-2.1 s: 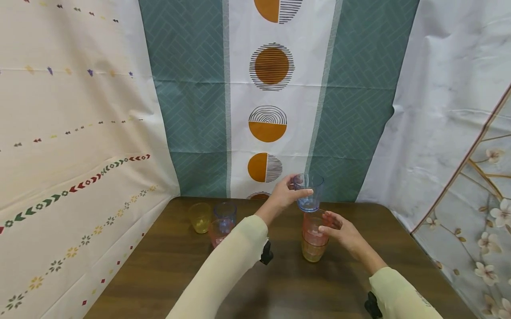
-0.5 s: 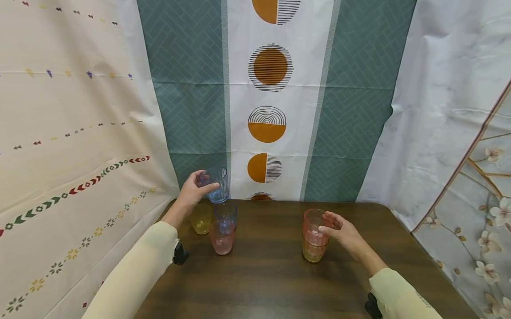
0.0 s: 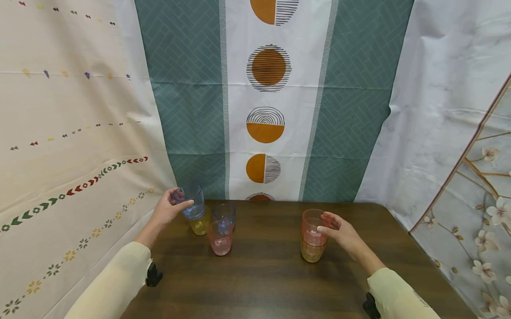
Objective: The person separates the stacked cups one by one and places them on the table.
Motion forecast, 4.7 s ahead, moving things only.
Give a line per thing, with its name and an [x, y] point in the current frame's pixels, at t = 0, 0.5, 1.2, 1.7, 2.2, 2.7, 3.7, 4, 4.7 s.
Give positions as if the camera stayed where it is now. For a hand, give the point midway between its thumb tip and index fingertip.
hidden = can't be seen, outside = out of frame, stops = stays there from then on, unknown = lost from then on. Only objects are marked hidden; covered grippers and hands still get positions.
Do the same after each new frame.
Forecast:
blue translucent cup: [190, 201] [185, 216] [188, 232] [191, 237] stops
left hand: [182, 194] [178, 210] [182, 226] [184, 232] [185, 234] [185, 234] [181, 215] [189, 205] [232, 198]

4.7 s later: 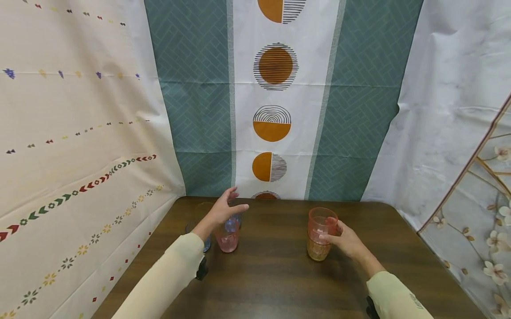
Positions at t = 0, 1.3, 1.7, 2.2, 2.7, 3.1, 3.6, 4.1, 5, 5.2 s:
pink translucent cup: [321, 226] [321, 226] [321, 225] [321, 225] [321, 225] [321, 224] [321, 222] [318, 206] [268, 210] [258, 212]
left hand: [239, 196] [305, 212] [312, 216] [317, 219] [319, 219] [319, 218] [319, 215] [311, 197] [262, 202] [251, 205]

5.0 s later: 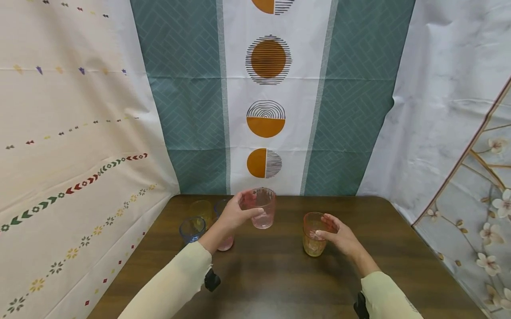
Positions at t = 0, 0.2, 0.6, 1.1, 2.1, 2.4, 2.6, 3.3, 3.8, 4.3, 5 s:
pink translucent cup: [263, 208] [252, 210] [240, 217] [234, 223] [227, 240] [223, 248] [221, 254] [220, 258] [218, 262] stops
left hand: [256, 200] [245, 203] [233, 210] [228, 216] [218, 233] [215, 242] [212, 248] [211, 253] [209, 244] [216, 231] [243, 215]

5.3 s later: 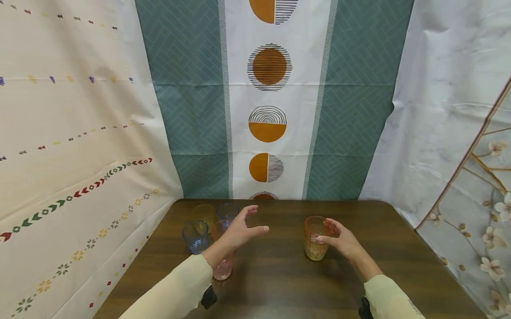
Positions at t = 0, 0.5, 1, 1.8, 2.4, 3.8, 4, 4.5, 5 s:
pink translucent cup: [317, 236] [317, 236] [317, 236] [317, 234] [317, 234] [313, 219] [310, 217] [298, 208] [277, 199]
left hand: [260, 217] [284, 211] [298, 216] [313, 229] [315, 229] [308, 213] [305, 210] [293, 200] [272, 191]

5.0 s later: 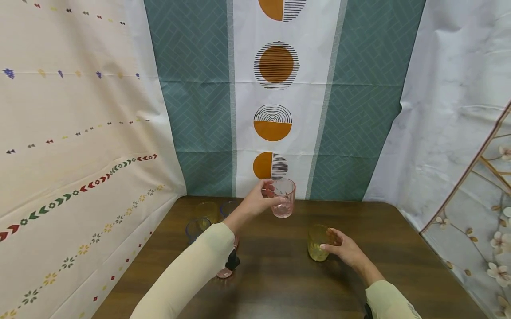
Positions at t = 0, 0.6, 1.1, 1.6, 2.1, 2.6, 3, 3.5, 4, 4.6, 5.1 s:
pink translucent cup: [282, 198] [251, 192] [224, 197] [196, 214] [183, 235] [186, 251] [190, 257] stops
yellow translucent cup: [319, 243] [319, 243] [319, 243] [319, 243] [319, 243] [319, 243] [317, 243] [309, 239] [288, 233] [269, 234] [258, 239]
left hand: [277, 190] [245, 184] [216, 189] [186, 207] [174, 230] [178, 246] [180, 253] [182, 256] stops

